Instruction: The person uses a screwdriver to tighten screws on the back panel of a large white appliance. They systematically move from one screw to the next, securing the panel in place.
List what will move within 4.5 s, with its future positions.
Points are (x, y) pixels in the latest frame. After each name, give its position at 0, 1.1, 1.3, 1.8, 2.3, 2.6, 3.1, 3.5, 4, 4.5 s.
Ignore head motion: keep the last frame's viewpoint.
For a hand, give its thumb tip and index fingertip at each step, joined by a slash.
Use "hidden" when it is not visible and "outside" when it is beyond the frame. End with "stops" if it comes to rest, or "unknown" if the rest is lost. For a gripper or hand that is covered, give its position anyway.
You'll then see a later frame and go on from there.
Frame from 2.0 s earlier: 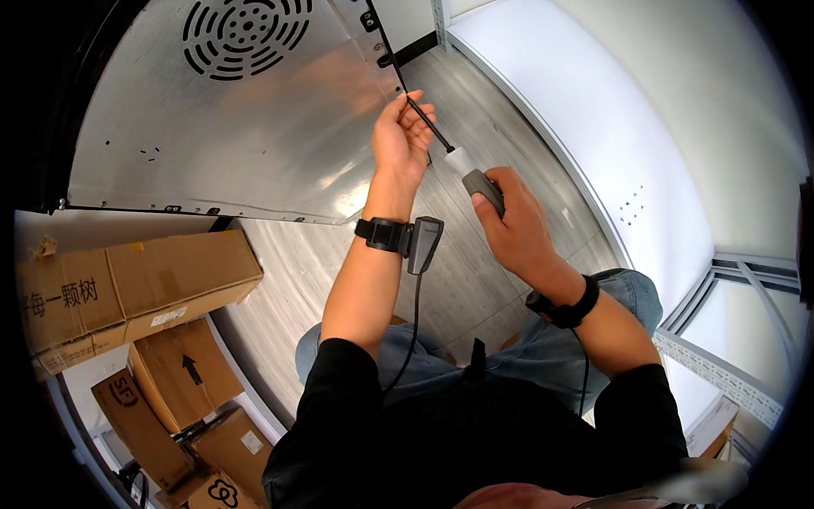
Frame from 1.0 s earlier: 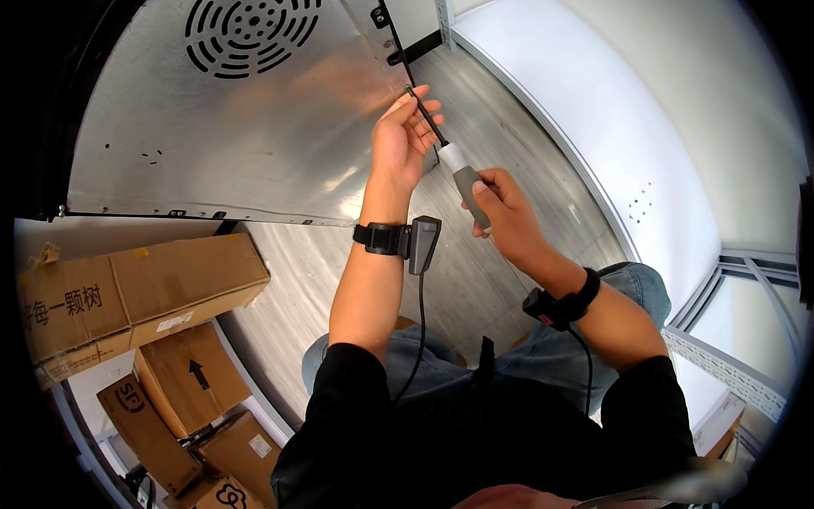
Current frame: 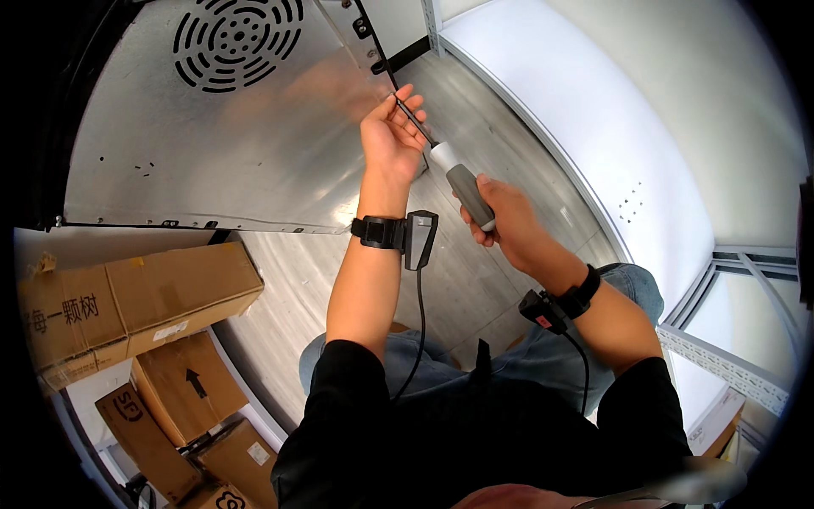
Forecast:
gray and white screwdriver: (443, 155) (660, 189) (669, 226) (655, 242) (611, 199) (558, 188) (464, 228) (330, 297) (300, 304) (298, 296)
small metal screw: hidden hidden hidden (631, 192) (569, 158) (484, 168) (401, 216) (275, 242) (262, 232) (262, 222)
left hand: (390, 100)/(408, 89) (611, 147)/(611, 147) (632, 184)/(629, 178) (630, 192)/(629, 188) (564, 154)/(568, 157) (477, 172)/(484, 169) (391, 218)/(398, 216) (271, 243)/(282, 242) (258, 238)/(268, 231) (259, 232)/(268, 223)
right hand: (482, 175)/(468, 203) (678, 208)/(673, 211) (676, 245)/(668, 244) (661, 259)/(654, 257) (628, 215)/(620, 208) (583, 201)/(572, 191) (504, 243)/(491, 214) (355, 332)/(355, 296) (311, 337)/(317, 308) (308, 327)/(313, 302)

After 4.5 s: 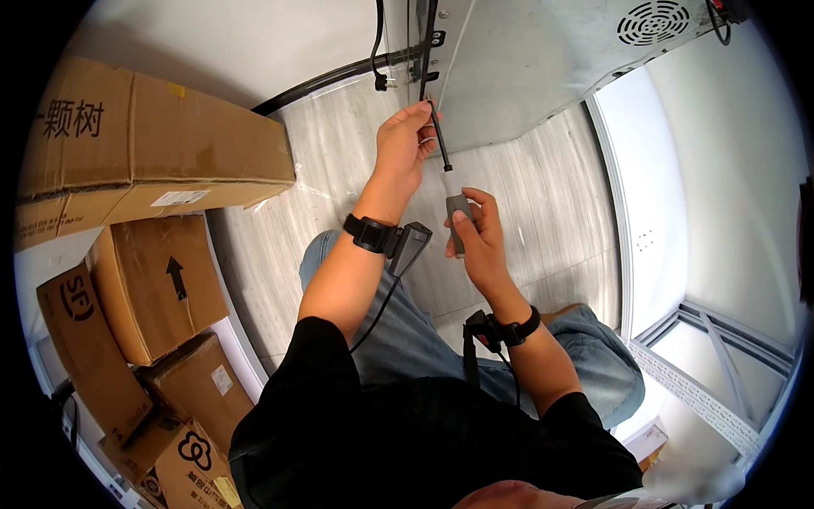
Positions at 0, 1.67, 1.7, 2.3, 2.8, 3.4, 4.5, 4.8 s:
gray and white screwdriver: (452, 182) (451, 178) (451, 178) (456, 188) (640, 221) (655, 261) (609, 227) (578, 209)
small metal screw: hidden hidden hidden hidden hidden hidden (580, 191) (531, 188)
left hand: (423, 107)/(433, 104) (437, 115)/(445, 117) (434, 112)/(446, 115) (425, 100)/(446, 100) (584, 158)/(588, 157) (645, 228)/(644, 225) (576, 189)/(580, 192) (526, 187)/(532, 187)
right hand: (459, 213)/(461, 192) (477, 210)/(444, 222) (477, 211)/(443, 222) (491, 219)/(455, 235) (665, 242)/(650, 238) (658, 275)/(654, 267) (619, 240)/(613, 233) (593, 219)/(586, 212)

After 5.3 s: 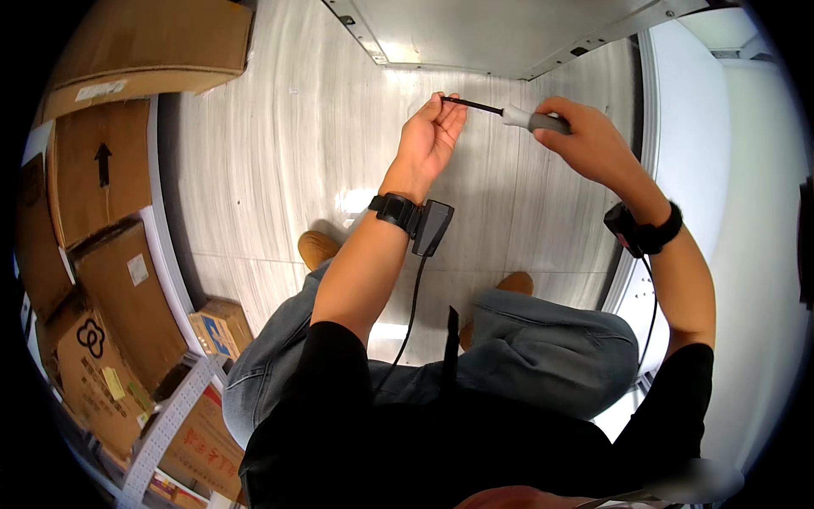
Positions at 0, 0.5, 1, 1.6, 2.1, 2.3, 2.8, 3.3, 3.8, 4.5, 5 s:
gray and white screwdriver: (515, 116) (448, 144) (425, 133) (428, 132) (427, 132) (426, 130) stops
small metal screw: (443, 97) (428, 97) (432, 77) stops
left hand: (435, 98)/(443, 96) (421, 90)/(431, 94) (428, 78)/(430, 78) (430, 77)/(431, 77) (429, 78)/(430, 78) (426, 77)/(430, 78) stops
right hand: (541, 131)/(546, 125) (452, 161)/(460, 161) (426, 150)/(422, 153) (429, 149)/(423, 151) (428, 149)/(420, 153) (426, 147)/(422, 154) (425, 147)/(418, 155) (432, 147)/(419, 155) stops

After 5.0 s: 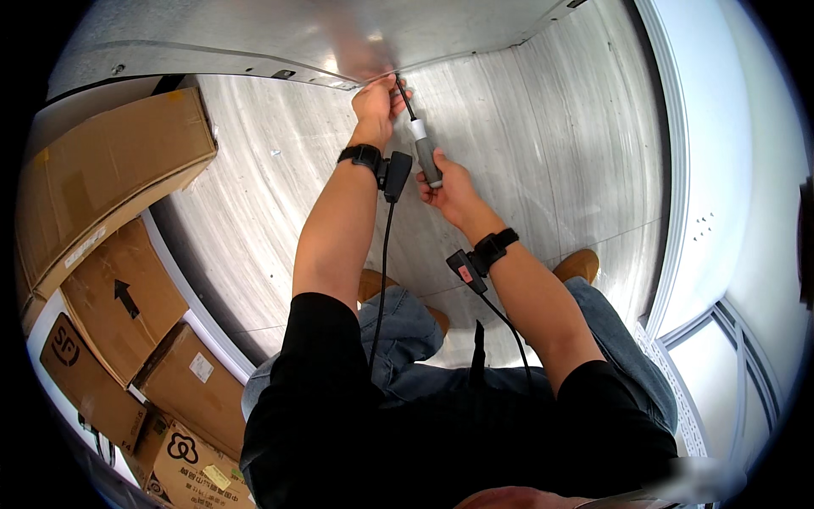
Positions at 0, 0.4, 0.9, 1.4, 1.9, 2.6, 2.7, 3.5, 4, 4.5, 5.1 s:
gray and white screwdriver: (418, 129) (423, 138) (611, 138) (746, 239) (688, 284) (697, 276) (702, 268) (656, 182) (620, 158) (598, 130) (597, 121)
small metal screw: hidden hidden hidden hidden (697, 231) (712, 219) (712, 205) (611, 112) (551, 91) (562, 13) outside
left hand: (390, 77)/(397, 78) (389, 77)/(394, 78) (427, 83)/(432, 77) (640, 136)/(638, 125) (691, 228)/(696, 225) (708, 215)/(708, 215) (711, 197)/(709, 197) (601, 106)/(607, 108) (543, 87)/(551, 88) (567, 13)/(578, 18) (568, 1)/(576, 6)
right hand: (436, 149)/(423, 164) (445, 158)/(432, 167) (652, 140)/(637, 139) (754, 266)/(743, 251) (685, 300)/(681, 289) (698, 294)/(692, 282) (703, 287)/(698, 273) (673, 200)/(662, 185) (638, 182)/(633, 159) (607, 167)/(593, 150) (607, 156)/(587, 140)

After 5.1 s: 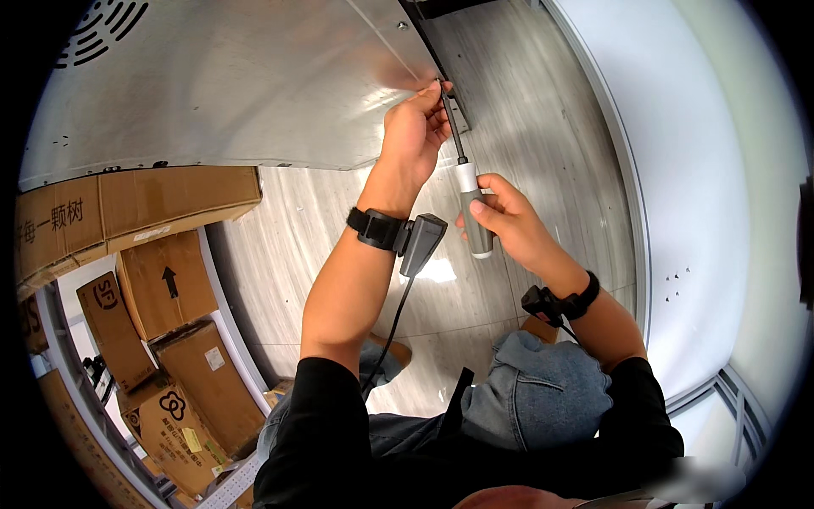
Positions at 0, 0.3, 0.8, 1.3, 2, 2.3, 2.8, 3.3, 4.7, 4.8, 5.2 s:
gray and white screwdriver: (467, 176) (465, 175) (458, 174) (467, 171) (465, 167) (464, 168) (466, 180) (593, 229) (633, 277) (617, 258) (536, 219)
small metal screw: (440, 80) (438, 80) (439, 81) (440, 82) (441, 81) (440, 81) (391, 89) stops
small metal screw: hidden hidden hidden hidden hidden hidden hidden hidden (627, 200) (598, 185) (471, 164)
left hand: (434, 85)/(446, 85) (434, 87)/(447, 87) (440, 95)/(447, 88) (444, 98)/(448, 92) (450, 96)/(455, 100) (432, 84)/(454, 86) (427, 86)/(448, 87) (580, 150)/(589, 154) (625, 197)/(627, 201) (594, 182)/(598, 185) (463, 163)/(473, 162)
right hand: (471, 203)/(464, 192) (470, 199)/(461, 192) (460, 205)/(465, 198) (471, 195)/(463, 204) (488, 184)/(464, 200) (487, 183)/(456, 202) (495, 194)/(463, 216) (600, 259)/(591, 249) (636, 302)/(634, 291) (624, 286)/(622, 274) (552, 245)/(552, 229)

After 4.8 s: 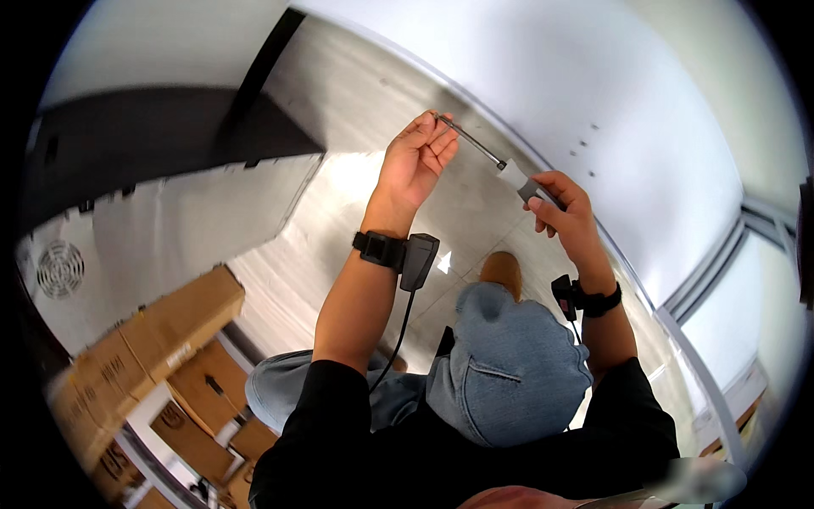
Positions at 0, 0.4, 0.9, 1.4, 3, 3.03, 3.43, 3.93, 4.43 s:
gray and white screwdriver: (513, 174) (393, 189) (344, 203) (336, 205) (327, 201) (327, 202) (324, 201) (322, 204) (428, 182)
small metal screw: (438, 116) (325, 175) (290, 186) (292, 160) (284, 161) (284, 161) (283, 162) hidden hidden
left hand: (430, 117)/(439, 116) (318, 179)/(325, 173) (283, 190)/(290, 184) (288, 166)/(297, 159) (286, 171)/(292, 160) (286, 170)/(292, 160) (285, 167)/(299, 156) (280, 164)/(294, 155) (374, 130)/(391, 126)
right hand: (535, 202)/(532, 187) (416, 205)/(414, 188) (360, 217)/(364, 204) (345, 219)/(349, 215) (337, 209)/(341, 220) (337, 209)/(341, 220) (335, 205)/(337, 222) (336, 207)/(338, 228) (439, 200)/(441, 204)

